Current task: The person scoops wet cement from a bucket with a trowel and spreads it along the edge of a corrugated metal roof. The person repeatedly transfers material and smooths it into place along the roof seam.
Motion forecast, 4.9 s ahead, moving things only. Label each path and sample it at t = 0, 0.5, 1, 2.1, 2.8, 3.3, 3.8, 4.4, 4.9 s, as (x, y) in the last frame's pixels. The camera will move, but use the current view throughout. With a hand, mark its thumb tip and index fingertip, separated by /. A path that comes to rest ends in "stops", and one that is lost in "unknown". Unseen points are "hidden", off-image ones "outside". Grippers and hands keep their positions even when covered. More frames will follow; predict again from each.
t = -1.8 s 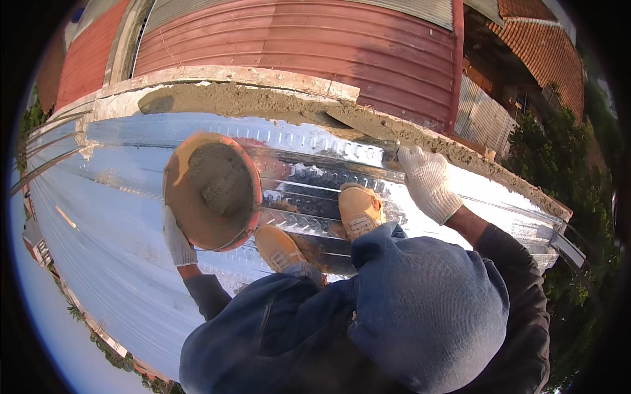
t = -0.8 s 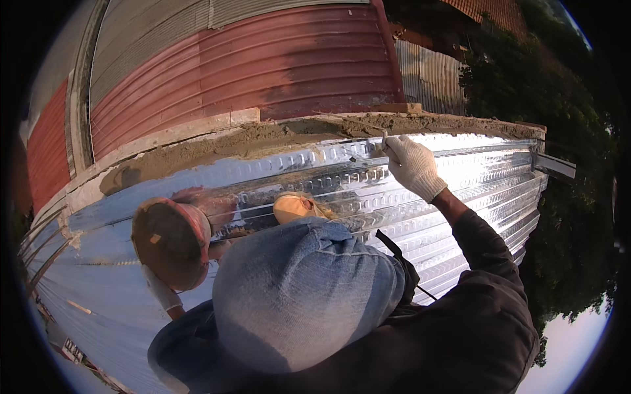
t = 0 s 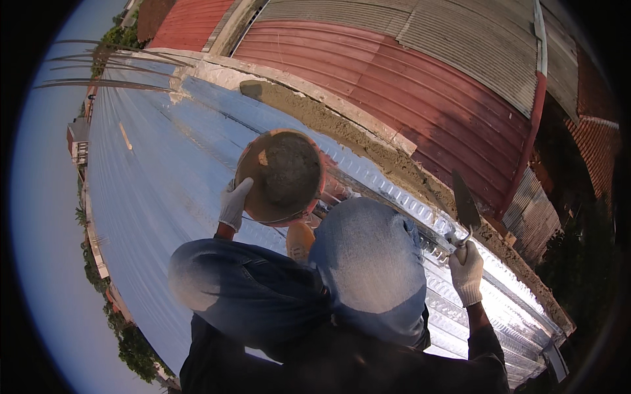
orange cement bucket: (281, 177) (291, 172) (277, 170) (196, 122) (198, 118) (201, 111) (184, 114) (175, 117) (178, 116)
pointed metal trowel: (465, 209) (462, 181) (467, 117) (325, 87) (204, 83) (207, 95) (202, 102) (188, 110) (197, 122)
left hand: (248, 179)/(249, 173) (259, 169)/(258, 168) (252, 160)/(249, 161) (177, 131)/(181, 129) (169, 127)/(182, 132) (176, 107)/(185, 109) (177, 112)/(179, 107) (167, 108)/(178, 111) (167, 109)/(177, 112)
right hand: (455, 255)/(460, 248) (454, 228)/(459, 222) (460, 175)/(462, 164) (313, 154)/(321, 138) (209, 114)/(216, 112) (219, 111)/(227, 104) (204, 110)/(211, 103) (185, 120)/(193, 113) (196, 128)/(208, 124)

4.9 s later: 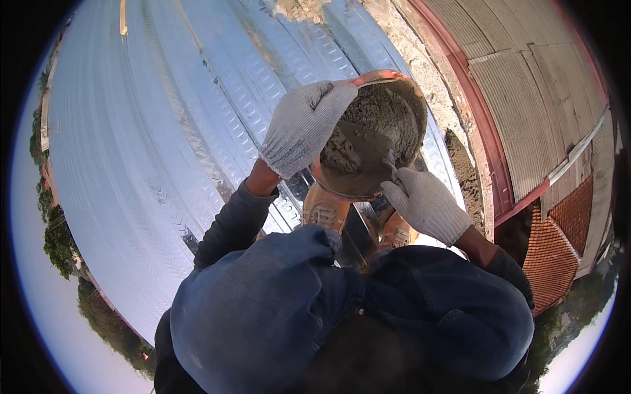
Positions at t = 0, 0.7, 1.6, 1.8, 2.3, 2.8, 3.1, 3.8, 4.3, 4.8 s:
orange cement bucket: (369, 138) (342, 114) (345, 117) (358, 120) (375, 126) (370, 126) (360, 123) (384, 133) (375, 126) (381, 132)
pointed metal trowel: (373, 153) (417, 143) (451, 136) (450, 146) (404, 122) (364, 147) (377, 127) (363, 153) (375, 151) (383, 153)
left hand: (348, 94)/(347, 99) (298, 53)/(301, 65) (298, 52)/(299, 67) (317, 63)/(314, 80) (354, 72)/(336, 84) (344, 90)/(343, 78) (320, 80)/(320, 80) (360, 85)/(359, 91) (343, 66)/(336, 87) (360, 74)/(344, 90)
right hand: (387, 188)/(403, 191) (441, 192)/(437, 208) (452, 180)/(461, 184) (453, 182)/(462, 187) (420, 166)/(429, 166) (385, 192)/(396, 192) (406, 179)/(422, 173) (383, 189)/(391, 194) (395, 191)/(395, 193) (394, 190)/(394, 194)

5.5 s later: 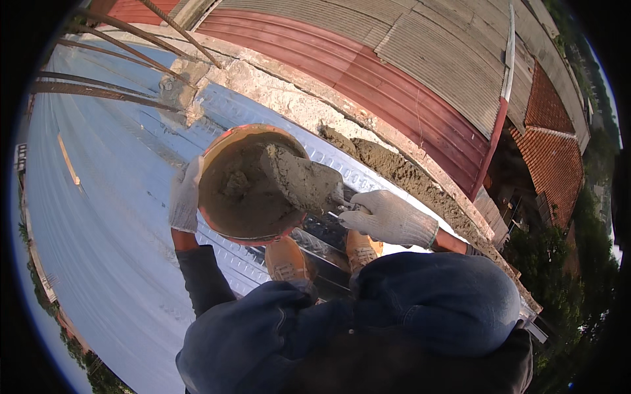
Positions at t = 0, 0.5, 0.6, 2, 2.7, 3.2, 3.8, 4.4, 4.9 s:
orange cement bucket: (253, 184) (263, 182) (261, 183) (264, 185) (265, 184) (264, 185) (266, 184) (284, 180) (287, 180)
pointed metal trowel: (311, 184) (341, 114) (342, 107) (291, 58) (301, 55) (286, 65) (331, 35) (309, 175) (300, 209)
left hand: (200, 157)/(212, 159) (199, 160)/(210, 161) (197, 161)/(210, 163) (203, 162)/(215, 166) (204, 165)/(216, 169) (204, 165)/(216, 169) (205, 164)/(217, 168) (245, 177)/(240, 161) (238, 163)/(239, 156)
right hand: (349, 216)/(362, 220) (360, 158)/(370, 154) (357, 155)/(366, 152) (316, 94)/(323, 87) (321, 89)/(327, 84) (315, 93)/(321, 87) (340, 78)/(352, 69) (350, 196)/(366, 181) (337, 226)/(349, 224)

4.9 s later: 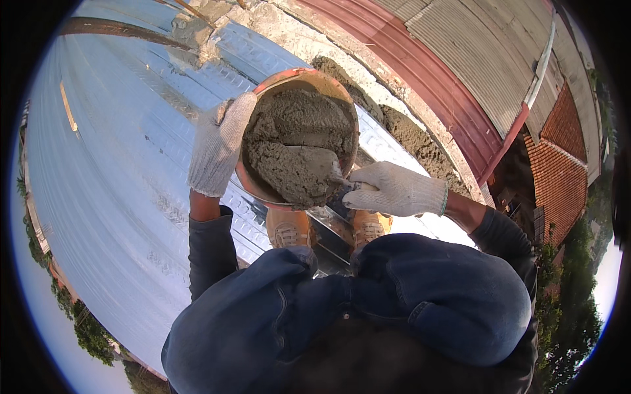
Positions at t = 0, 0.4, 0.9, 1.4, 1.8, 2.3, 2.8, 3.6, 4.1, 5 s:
orange cement bucket: (298, 138) (274, 138) (278, 135) (281, 142) (281, 144) (281, 144) (278, 144) (279, 143) (309, 140) (280, 141)
pointed metal trowel: (309, 172) (382, 83) (391, 13) (378, 2) (333, 15) (322, 40) (316, 67) (334, 35) (330, 139) (368, 92)
left hand: (245, 111)/(246, 104) (203, 117)/(219, 123) (215, 119)/(231, 122) (213, 129)/(229, 132) (212, 134)/(228, 135) (211, 134)/(227, 135) (209, 133)/(226, 135) (211, 130)/(227, 130) (252, 123)/(257, 136) (208, 129)/(221, 130)
right hand: (349, 198)/(359, 197) (411, 143)/(413, 156) (407, 64)/(410, 85) (380, 58)/(387, 63) (346, 69)/(355, 62) (345, 86)/(352, 81) (346, 99)/(353, 94) (369, 97)/(375, 89) (373, 154)/(389, 147) (396, 150)/(400, 156)

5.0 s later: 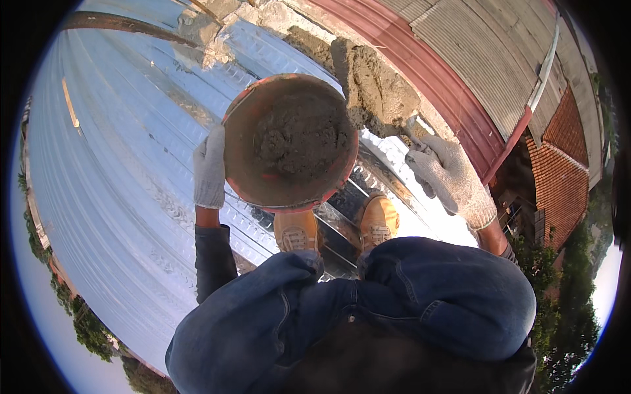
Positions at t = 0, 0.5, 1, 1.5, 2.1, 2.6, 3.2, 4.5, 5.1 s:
orange cement bucket: (290, 143) (289, 142) (287, 143) (288, 142) (291, 139) (325, 152) (333, 156) (293, 144) (291, 144)
pointed metal trowel: (383, 97) (381, 50) (384, 106) (396, 134) (411, 143) (383, 149) (333, 185) (356, 61) (364, 69)
left hand: (217, 130)/(230, 130) (215, 128)/(229, 130) (213, 130)/(228, 131) (215, 125)/(231, 128) (214, 123)/(230, 127) (267, 137)/(272, 139) (289, 127)/(291, 133) (217, 125)/(232, 127) (216, 126)/(231, 128)
right hand: (409, 157)/(412, 162) (401, 103)/(411, 93) (428, 150)/(427, 139) (420, 186)/(424, 175) (430, 194)/(436, 188) (427, 192)/(439, 183) (368, 211)/(375, 205) (395, 111)/(397, 100) (395, 116)/(406, 116)

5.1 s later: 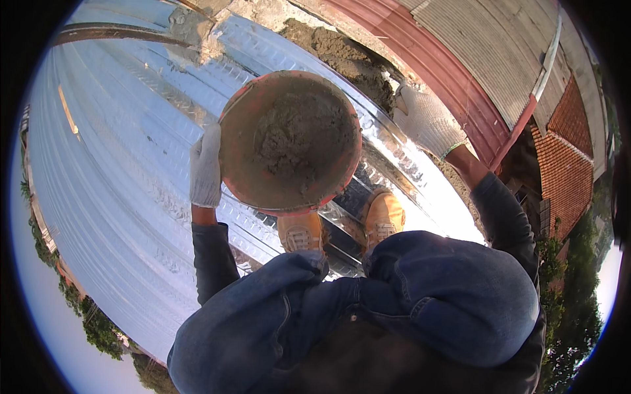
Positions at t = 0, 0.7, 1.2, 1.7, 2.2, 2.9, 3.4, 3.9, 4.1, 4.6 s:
pointed metal trowel: (363, 61) (370, 105) (386, 90) (371, 71) (367, 59) (397, 102) (356, 48) (405, 103) (412, 119) (402, 108)
right hand: (398, 110)/(409, 109) (400, 139)/(412, 135) (405, 138)/(418, 137) (394, 122)/(407, 125) (395, 118)/(406, 118) (442, 139)/(442, 130) (404, 69)/(403, 60) (446, 132)/(446, 124) (446, 154)/(447, 145) (420, 159)/(430, 156)

